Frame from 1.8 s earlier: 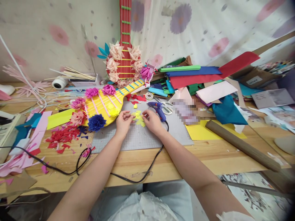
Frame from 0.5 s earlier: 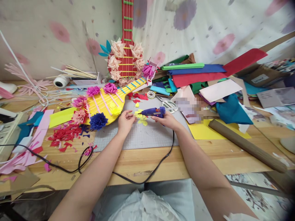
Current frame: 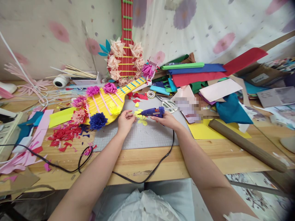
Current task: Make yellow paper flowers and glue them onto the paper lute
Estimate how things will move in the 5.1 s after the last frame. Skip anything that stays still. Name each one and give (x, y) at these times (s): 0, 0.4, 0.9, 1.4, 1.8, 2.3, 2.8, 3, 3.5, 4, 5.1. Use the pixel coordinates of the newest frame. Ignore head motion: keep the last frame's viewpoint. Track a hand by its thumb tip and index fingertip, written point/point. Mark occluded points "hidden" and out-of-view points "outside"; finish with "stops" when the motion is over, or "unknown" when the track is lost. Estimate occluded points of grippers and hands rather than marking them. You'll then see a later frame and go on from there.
blue hot glue gun: (154, 112) (154, 112) (157, 110) (157, 105) (157, 105) (159, 107) stops
yellow paper petal: (137, 113) (138, 112) (137, 112) (136, 105) (98, 95) hidden hidden hidden hidden hidden hidden
left hand: (137, 116)/(132, 112) (137, 117)/(134, 112) (138, 117)/(134, 112) (134, 110)/(131, 104) (105, 99)/(98, 91) (101, 110)/(98, 101) (106, 112)/(105, 104) (109, 113)/(107, 106) (111, 113)/(108, 107) (109, 110)/(110, 111) (108, 102)/(105, 98)
right hand: (150, 117)/(152, 118) (150, 117)/(153, 118) (153, 113)/(154, 115) (153, 109)/(158, 109) (152, 119)/(158, 117) (112, 115)/(112, 101) (114, 111)/(118, 100) (114, 111)/(118, 100) (114, 111)/(118, 100) (113, 115)/(117, 101) (117, 116)/(116, 103)

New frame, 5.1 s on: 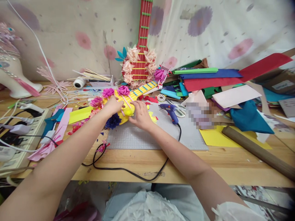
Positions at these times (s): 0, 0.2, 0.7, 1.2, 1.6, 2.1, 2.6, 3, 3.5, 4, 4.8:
blue hot glue gun: (170, 110) (170, 110) (170, 110) (170, 110) (170, 110) (169, 110) (168, 112) (165, 115) (165, 115) (167, 114) (170, 109)
yellow paper petal: hidden hidden hidden (149, 118) (150, 115) (148, 116) (149, 115) (149, 118) (149, 115) (149, 115) (122, 97)
left hand: (122, 103)/(119, 99) (126, 95)/(124, 87) (149, 124)/(150, 117) (148, 124)/(149, 118) (151, 122)/(148, 114) (149, 118)/(142, 114) (147, 117)/(140, 114) (147, 117)/(140, 114) (147, 117)/(140, 114) (148, 118)/(141, 114) (124, 97)/(116, 92)
right hand: (130, 116)/(130, 104) (144, 117)/(142, 111) (154, 124)/(152, 120) (153, 124)/(151, 118) (152, 122)/(152, 116) (171, 118)/(174, 117) (166, 115)/(166, 118) (162, 120)/(161, 117) (162, 119)/(161, 118) (163, 118)/(164, 117) (167, 119)/(175, 117)

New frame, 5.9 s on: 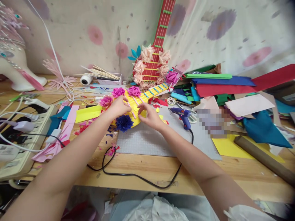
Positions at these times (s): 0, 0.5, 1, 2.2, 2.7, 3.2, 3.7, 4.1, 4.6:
left hand: (130, 111)/(129, 101) (134, 116)/(133, 107) (136, 114)/(138, 108) (157, 105)/(156, 98) (158, 125)/(159, 119) (159, 123)/(158, 119) (161, 119)/(158, 118) stops
right hand: (140, 115)/(138, 109) (140, 116)/(138, 108) (140, 115)/(138, 108) (165, 122)/(162, 118) (167, 131)/(165, 123) (175, 128)/(175, 128) (178, 114)/(180, 116) (178, 125)/(178, 125) (177, 125)/(175, 123)

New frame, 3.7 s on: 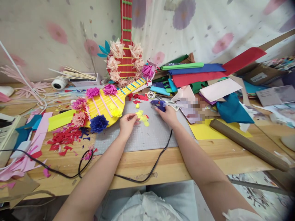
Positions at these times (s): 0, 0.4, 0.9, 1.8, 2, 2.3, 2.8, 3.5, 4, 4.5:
blue hot glue gun: (159, 105) (157, 113) (157, 114) (158, 112) (157, 113) (157, 114) (158, 106) (160, 108) stops
yellow paper petal: (139, 114) (140, 113) (140, 113) (140, 113) (140, 113) (140, 114) (140, 114) (141, 110) (137, 108) (137, 106)
left hand: (139, 115)/(137, 115) (138, 115)/(136, 115) (138, 115)/(136, 115) (139, 116)/(137, 115) (138, 115)/(137, 115) (138, 115)/(136, 114) (137, 114)/(135, 113) (141, 111)/(139, 112) (136, 111)/(135, 111) (133, 113)/(129, 101)
right hand: (156, 108)/(159, 110) (154, 118)/(156, 119) (153, 119)/(154, 117) (154, 117)/(155, 117) (154, 118)/(155, 117) (153, 119)/(155, 118) (154, 108)/(158, 111) (142, 112)/(143, 113) (137, 110)/(140, 110) (138, 106)/(142, 106)

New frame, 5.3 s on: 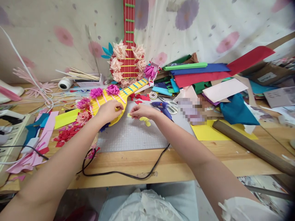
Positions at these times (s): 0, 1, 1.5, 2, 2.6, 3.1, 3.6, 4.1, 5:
yellow paper petal: (130, 115) (121, 111) (121, 112) (120, 113) hidden hidden hidden hidden hidden
yellow paper petal: hidden hidden hidden hidden hidden hidden (133, 116) (135, 116) (140, 114)
left hand: (121, 110)/(123, 110) (118, 110)/(121, 110) (117, 110)/(120, 109) (117, 109)/(120, 109) (137, 115)/(140, 112) (132, 124)/(135, 121) (131, 123)/(134, 118) (133, 123)/(136, 119) (140, 114)/(138, 114)
right hand: (129, 117)/(132, 116) (121, 114)/(122, 111) (125, 113)/(124, 112) (125, 114)/(123, 112) (132, 114)/(131, 113) (137, 114)/(129, 110) (137, 114)/(132, 109) (134, 115)/(129, 108) (141, 115)/(144, 109)

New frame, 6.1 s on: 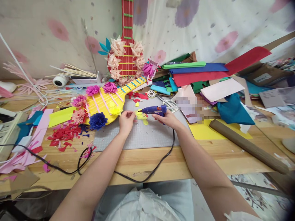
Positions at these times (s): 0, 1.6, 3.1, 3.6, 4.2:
yellow paper petal: (138, 114) (140, 112) (137, 113) (121, 118) (118, 113)
left hand: (135, 112)/(133, 113) (138, 114)/(136, 114) (138, 115)/(136, 111) (116, 115)/(118, 108) (113, 112)/(116, 107)

